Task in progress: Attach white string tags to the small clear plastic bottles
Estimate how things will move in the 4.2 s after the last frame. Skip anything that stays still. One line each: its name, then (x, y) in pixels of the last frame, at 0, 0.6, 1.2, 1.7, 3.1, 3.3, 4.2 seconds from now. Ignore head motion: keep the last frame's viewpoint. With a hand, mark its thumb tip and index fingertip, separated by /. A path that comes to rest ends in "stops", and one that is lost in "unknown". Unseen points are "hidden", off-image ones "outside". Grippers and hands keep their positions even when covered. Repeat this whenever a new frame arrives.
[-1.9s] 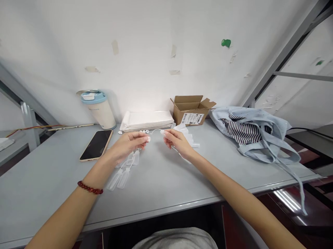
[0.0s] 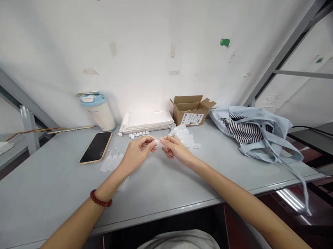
small clear plastic bottle: (161, 142) (161, 142) (161, 143) (161, 144) (181, 131) hidden hidden
left hand: (158, 142)/(157, 144) (156, 139)/(155, 151) (159, 143)/(155, 153) (157, 141)/(153, 154) (129, 138)/(135, 139) (131, 140)/(135, 139) (131, 141)/(134, 139)
right hand: (160, 138)/(164, 145) (162, 142)/(159, 143) (163, 141)/(159, 144) (163, 143)/(160, 147) (178, 128)/(179, 126) (161, 144)/(158, 141) (146, 167)/(135, 163)

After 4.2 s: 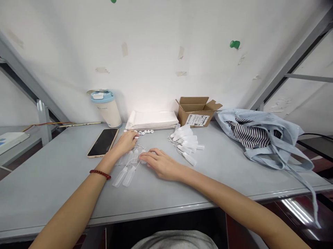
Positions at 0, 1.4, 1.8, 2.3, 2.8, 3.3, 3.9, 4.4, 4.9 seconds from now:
small clear plastic bottle: (129, 178) (134, 173) (167, 139) (165, 144) (165, 144) (165, 146) (165, 146) (171, 147) (169, 146)
small white cap: hidden (135, 138) (147, 131) (158, 136) (158, 137) (159, 139) (159, 141) (162, 144) (161, 144)
left hand: (136, 138)/(139, 137) (134, 139)/(138, 138) (150, 132)/(148, 129) (160, 137)/(158, 133) (159, 137)/(158, 136) (161, 141)/(159, 136) (161, 141)/(161, 145) (164, 145)/(168, 146) (165, 146)/(164, 150)
right hand: (149, 164)/(139, 160) (128, 186)/(137, 163) (164, 147)/(166, 132) (164, 151)/(159, 137) (166, 150)/(158, 144) (164, 149)/(167, 144) (166, 148)/(170, 144) (170, 143)/(172, 140) (167, 148)/(170, 143)

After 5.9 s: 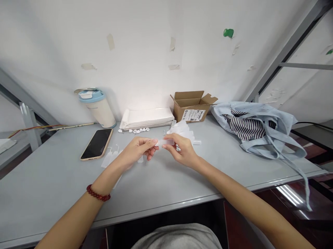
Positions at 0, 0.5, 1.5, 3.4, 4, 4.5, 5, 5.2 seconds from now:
small clear plastic bottle: hidden hidden hidden hidden hidden (154, 142) (163, 142) (164, 140)
small white cap: hidden hidden hidden hidden (133, 141) (139, 127) (158, 138) (158, 139)
left hand: (158, 140)/(155, 153) (163, 144)/(161, 150) (162, 147)/(159, 148) (138, 140)/(138, 142) (134, 142)/(136, 141) (142, 127)/(141, 124) (159, 137)/(157, 134) (161, 141)/(158, 138)
right hand: (164, 145)/(164, 142) (165, 137)/(166, 141) (166, 135)/(170, 142) (103, 177)/(119, 179) (122, 180)/(129, 181) (154, 138)/(155, 146) (161, 138)/(161, 147) (163, 137)/(167, 147)

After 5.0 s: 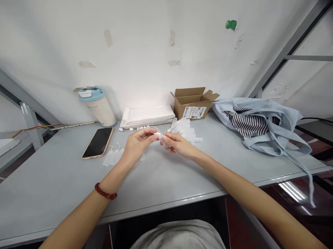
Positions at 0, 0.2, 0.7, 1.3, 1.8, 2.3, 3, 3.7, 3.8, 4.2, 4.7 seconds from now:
small white cap: (158, 136) (159, 137) (162, 143) (162, 141) (163, 142) stops
left hand: (159, 135)/(157, 132) (162, 138)/(159, 136) (164, 145)/(154, 140) (165, 142)/(160, 140) (165, 145)/(160, 137) (166, 145)/(164, 143) (163, 145)/(163, 148) (163, 138)/(161, 152) (166, 140)/(163, 154) (166, 143)/(162, 152) (166, 140)/(161, 154)
right hand: (161, 136)/(162, 145) (163, 135)/(168, 145) (164, 133)/(174, 145) (164, 132)/(173, 143) (165, 132)/(174, 143) (167, 133)/(173, 144) (165, 133)/(174, 143) (165, 138)/(168, 144) (168, 135)/(173, 142) (167, 134)/(175, 141) (168, 139)/(175, 147)

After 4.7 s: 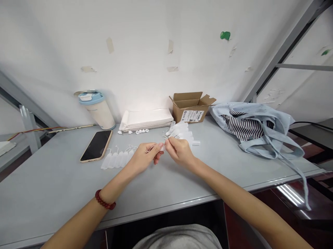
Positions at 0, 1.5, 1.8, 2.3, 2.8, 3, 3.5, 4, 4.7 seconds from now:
small clear plastic bottle: (165, 145) (180, 130) hidden hidden hidden hidden hidden hidden hidden
small clear plastic bottle: hidden (140, 157) (140, 157) (141, 154) (147, 151) (154, 143) (160, 141) stops
small white cap: hidden hidden hidden (135, 133) (136, 130) (139, 130) (150, 137) (151, 144) (153, 141)
left hand: (164, 143)/(159, 157) (134, 137)/(142, 134) (135, 138)/(140, 138) (135, 135)/(137, 133) (138, 132)/(137, 129) (142, 132)/(138, 129) (152, 137)/(149, 144) (153, 140)/(151, 149) (154, 138)/(153, 146)
right hand: (166, 142)/(173, 150) (180, 128)/(179, 128) (165, 135)/(164, 136) (135, 160)/(141, 152) (146, 156)/(146, 152) (152, 147)/(152, 143) (159, 141)/(155, 138) (160, 143)/(152, 143) (158, 143)/(157, 138)

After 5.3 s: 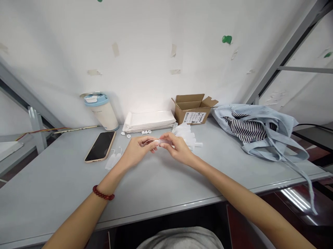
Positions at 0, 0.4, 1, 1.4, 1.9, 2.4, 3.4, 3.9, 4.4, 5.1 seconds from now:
small clear plastic bottle: (163, 142) (161, 144) (159, 143) (163, 145) (162, 143) (164, 145) (165, 140) (165, 139) (168, 135) hidden
small white cap: (158, 142) (157, 144) (155, 142) (159, 146) (157, 142) (159, 145) (157, 141) (159, 140) (161, 135) hidden
left hand: (160, 143)/(160, 145) (160, 140)/(155, 154) (156, 137)/(153, 150) (162, 142)/(157, 153) (158, 138)/(158, 151) (162, 146)/(159, 155) (157, 137)/(157, 142) (159, 140)/(159, 149) (155, 136)/(156, 140) (127, 134)/(131, 133)
right hand: (161, 143)/(160, 141) (160, 146)/(158, 142) (160, 145)/(159, 142) (162, 138)/(168, 149) (161, 145)/(159, 142) (161, 140)/(168, 148) (163, 143)/(159, 139) (163, 142)/(160, 137) (167, 135)/(165, 134) (173, 145)/(174, 142)

